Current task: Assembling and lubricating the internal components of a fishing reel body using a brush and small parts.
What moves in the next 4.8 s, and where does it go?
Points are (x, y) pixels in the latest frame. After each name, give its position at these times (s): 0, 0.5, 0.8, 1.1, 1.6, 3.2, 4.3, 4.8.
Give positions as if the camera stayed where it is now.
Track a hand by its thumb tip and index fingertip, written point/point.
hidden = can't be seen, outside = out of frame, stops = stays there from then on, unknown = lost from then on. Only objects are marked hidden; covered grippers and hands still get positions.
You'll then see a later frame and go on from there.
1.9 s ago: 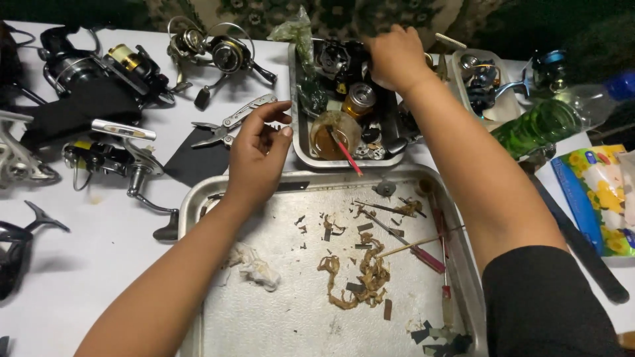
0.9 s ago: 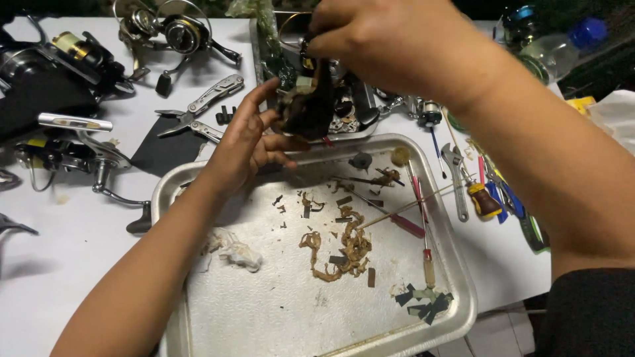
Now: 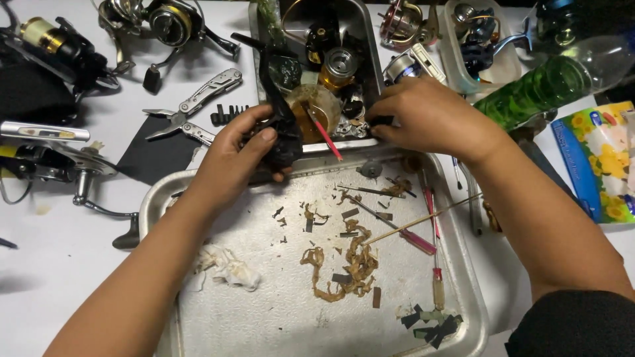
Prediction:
black fishing reel body: (282, 134) (260, 117) (244, 109) (240, 107) (238, 108) (240, 106) (244, 107) (239, 105)
small plastic oil cup: (315, 112) (315, 112) (311, 113) (309, 103) (309, 97) hidden (293, 111) (293, 111)
short red oil brush: (323, 134) (323, 134) (326, 132) (317, 123) (309, 119) hidden (290, 136) (290, 136)
left hand: (274, 133)/(274, 109) (245, 112)/(248, 95) (224, 102)/(226, 83) (215, 100)/(218, 82) (214, 101)/(217, 84) (215, 103)/(215, 80) (221, 104)/(218, 81) (214, 102)/(213, 81)
right hand: (375, 132)/(367, 117) (351, 126)/(337, 110) (342, 126)/(333, 118) (342, 116)/(340, 113) (332, 119)/(332, 115) unknown

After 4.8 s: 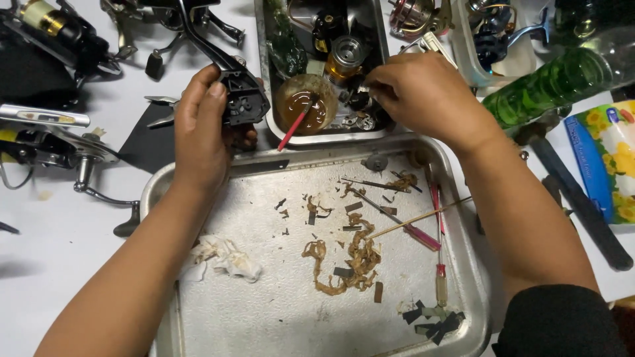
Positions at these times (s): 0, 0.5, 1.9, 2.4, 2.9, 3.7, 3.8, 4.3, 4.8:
black fishing reel body: (242, 94) (243, 97) (245, 100) (246, 103) (255, 105) (281, 118) stops
small gray metal gear: hidden hidden hidden hidden hidden (291, 132) (290, 132) (360, 120) (423, 148)
left hand: (217, 89)/(216, 68) (216, 91)/(215, 68) (220, 96)/(220, 73) (222, 99)/(221, 77) (233, 102)/(239, 81) (264, 122)/(269, 90) (266, 123)/(270, 90) (267, 123)/(271, 89) (262, 132)/(268, 97)
right hand: (373, 92)/(368, 85) (356, 107)/(374, 102) (362, 103)/(368, 97) (376, 100)/(381, 101) (364, 122)/(375, 115) (299, 115)/(314, 120) (297, 117)/(310, 122) (357, 114)/(360, 113) (423, 148)/(427, 134)

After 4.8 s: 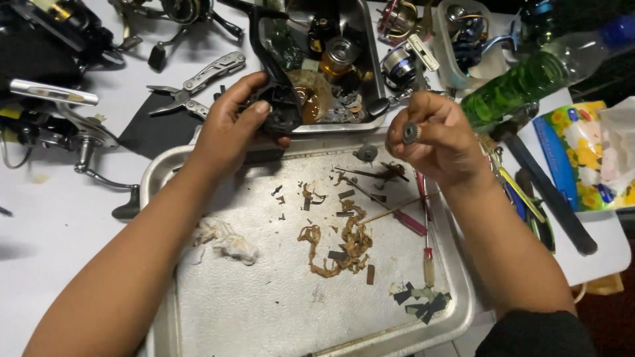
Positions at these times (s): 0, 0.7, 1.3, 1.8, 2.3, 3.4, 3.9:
black fishing reel body: (281, 102) (285, 111) (298, 124) (299, 126) (294, 126) stops
small gray metal gear: (410, 132) (364, 133) (339, 134) (317, 139) (315, 135) (309, 130) (309, 131)
left hand: (264, 114)/(269, 85) (278, 118)/(281, 90) (304, 145)/(288, 88) (307, 142)/(300, 99) (306, 138)/(299, 102) (301, 131)/(291, 98) (298, 133)/(285, 95)
right hand: (410, 131)/(413, 120) (366, 137)/(361, 118) (341, 142)/(336, 119) (324, 137)/(322, 122) (355, 123)/(348, 109) (419, 176)/(432, 179) (435, 179)/(431, 180)

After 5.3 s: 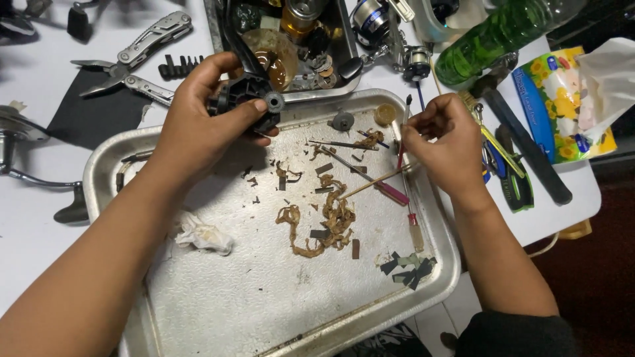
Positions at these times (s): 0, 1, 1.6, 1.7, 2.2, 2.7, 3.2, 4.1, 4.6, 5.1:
long red-handled paintbrush: (403, 144) (434, 143) (438, 141) (437, 141) (439, 137) (439, 136) (432, 135) (433, 137) (441, 124) (438, 125)
right hand: (408, 130)/(424, 121) (391, 146)/(400, 125) (391, 145)/(393, 123) (391, 146)/(390, 129) (391, 142)/(393, 117) (393, 140)/(395, 117) (394, 141)/(402, 119) (401, 140)/(422, 123) (410, 135)/(411, 114) (412, 134)/(406, 126)

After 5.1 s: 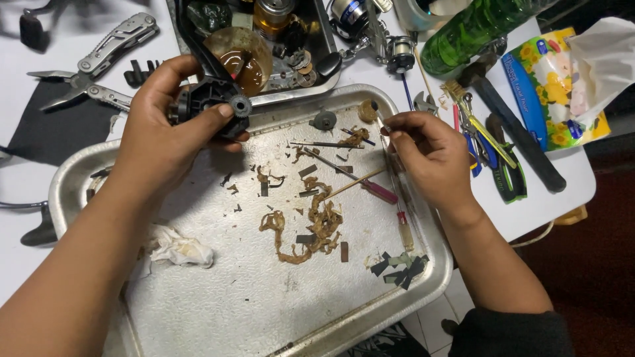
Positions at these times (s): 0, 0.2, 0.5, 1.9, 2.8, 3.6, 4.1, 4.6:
black fishing reel body: (215, 99) (215, 100) (215, 99) (214, 98) (241, 197) (207, 246) (199, 198) (199, 198)
small gray metal gear: (241, 105) (241, 106) (241, 106) (240, 105) (259, 215) (231, 254) (236, 255) (242, 255)
long red-handled paintbrush: (394, 142) (395, 141) (394, 139) (390, 132) (408, 130) (395, 134) (390, 137) (383, 131)
small greasy brown tissue scrap: (355, 138) (355, 138) (355, 138) (353, 137) (357, 145) (358, 147) (371, 152) (354, 129)
left hand: (228, 111)/(208, 65) (228, 111)/(208, 66) (228, 111)/(204, 65) (227, 111)/(202, 63) (243, 214)/(245, 166) (214, 258)/(191, 221) (365, 170)/(383, 147) (346, 132)/(344, 122)
right hand: (396, 131)/(389, 123) (394, 131)/(395, 118) (396, 129)/(387, 116) (366, 140)/(371, 147) (381, 142)/(387, 147) (364, 153)/(369, 149) (366, 158)/(365, 149) (381, 143)/(359, 115)

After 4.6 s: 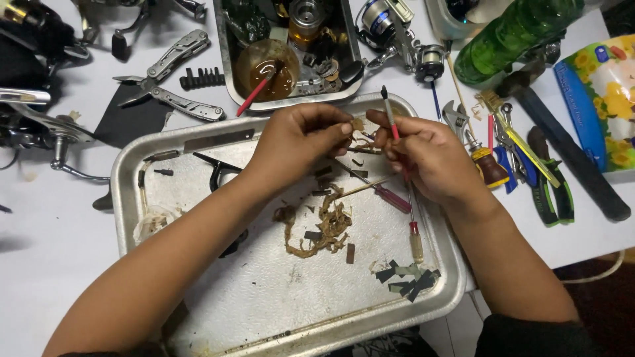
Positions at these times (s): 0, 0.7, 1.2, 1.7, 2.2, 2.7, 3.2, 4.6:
long red-handled paintbrush: (396, 136) (375, 130) (372, 131) (371, 134) (374, 134) (397, 128) (447, 97) (494, 97)
small greasy brown tissue scrap: (357, 131) (362, 142) (359, 134) (358, 124) (363, 139) (360, 132) (326, 128) hidden
left hand: (350, 134)/(352, 124) (359, 126)/(357, 113) (357, 121)/(357, 111) (354, 122)/(354, 115) (359, 126)/(360, 117) (354, 131)/(354, 123) (317, 130)/(324, 126) (277, 149)/(279, 153)
right hand: (392, 147)/(374, 120) (374, 141)/(376, 128) (377, 137)/(371, 121) (381, 135)/(366, 131) (383, 137)/(375, 123) (404, 130)/(414, 94) (447, 108)/(449, 87) (476, 99)/(469, 94)

